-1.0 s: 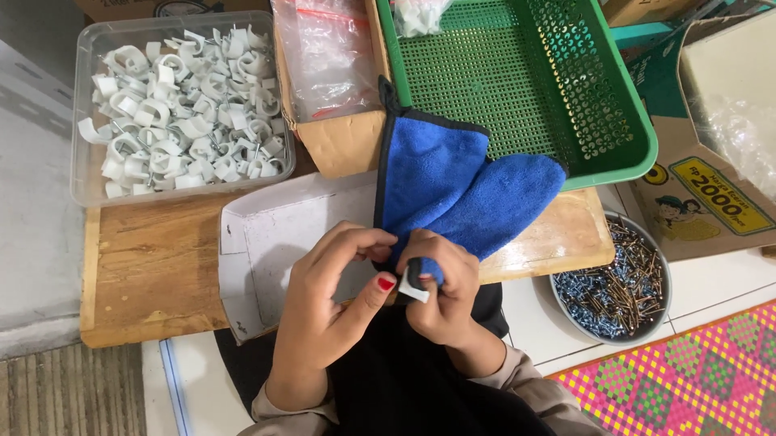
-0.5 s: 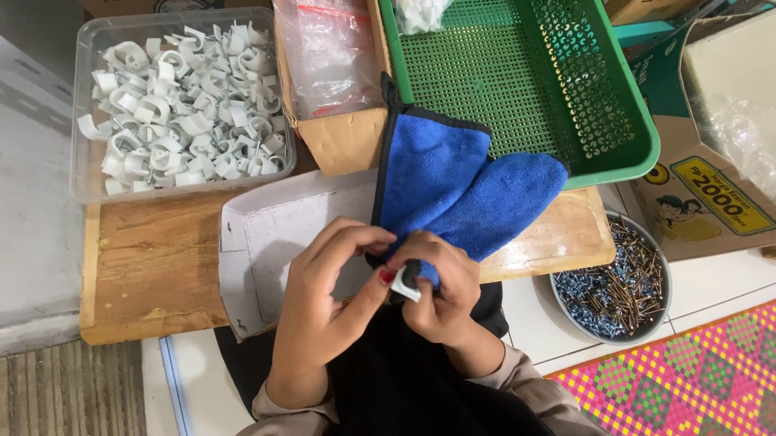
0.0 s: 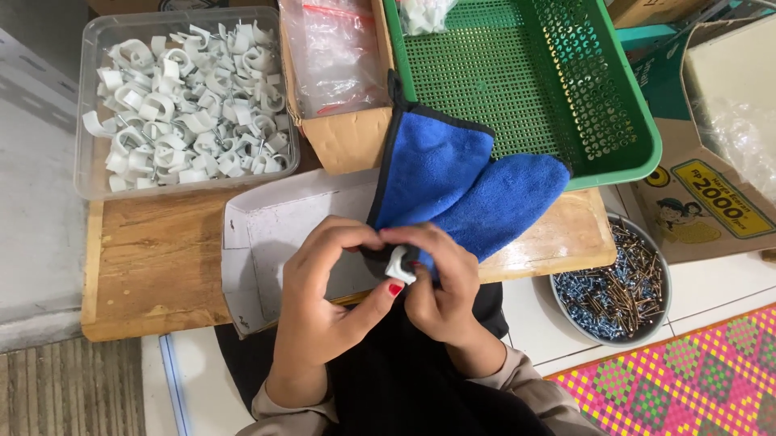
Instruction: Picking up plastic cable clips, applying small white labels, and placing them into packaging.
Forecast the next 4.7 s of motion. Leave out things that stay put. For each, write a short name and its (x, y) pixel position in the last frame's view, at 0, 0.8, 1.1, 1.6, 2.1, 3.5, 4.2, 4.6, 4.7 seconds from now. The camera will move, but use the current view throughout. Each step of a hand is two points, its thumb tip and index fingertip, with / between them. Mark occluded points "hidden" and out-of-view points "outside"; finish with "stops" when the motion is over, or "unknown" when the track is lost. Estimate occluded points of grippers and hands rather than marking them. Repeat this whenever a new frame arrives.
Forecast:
blue and grey microfiber cloth: (458, 191) (454, 189) (455, 190) (454, 192) (455, 189) (452, 195) (488, 208) stops
white plastic cable clip: (400, 265) (377, 271) (389, 282) (394, 285) (399, 289) (373, 263) (282, 228) hidden hidden
left hand: (395, 275)/(383, 246) (371, 268)/(372, 253) (383, 276)/(382, 269) (371, 268)/(365, 277) (390, 292)/(377, 297) (388, 286)/(374, 247) (276, 244)/(275, 230) (291, 245)/(275, 202) (342, 250)/(341, 231)
right hand: (426, 259)/(389, 233) (461, 247)/(445, 203) (481, 255)/(483, 239) (392, 285)/(384, 263) (399, 271)/(387, 271) (451, 262)/(441, 253) (584, 277)/(594, 243) (588, 277)/(599, 241) (587, 278)/(590, 255)

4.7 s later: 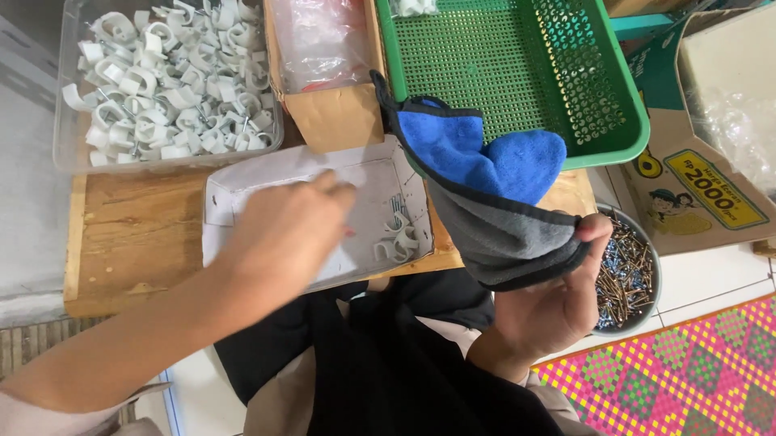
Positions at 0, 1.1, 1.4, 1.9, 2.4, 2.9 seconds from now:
blue and grey microfiber cloth: (485, 188) (461, 179) (446, 172) stops
white plastic cable clip: hidden (407, 300) (422, 251) (390, 235) (378, 256) (371, 262)
left hand: (337, 230)/(335, 212) (388, 307)/(404, 308) (392, 257)/(412, 256) (371, 225)/(372, 226) (341, 231)/(342, 233) (335, 236)/(353, 236)
right hand: (580, 255)/(583, 234) (491, 258)/(496, 213) (476, 240)/(411, 242) (396, 256)/(392, 223) (374, 268)/(377, 251) (376, 274)/(371, 256)

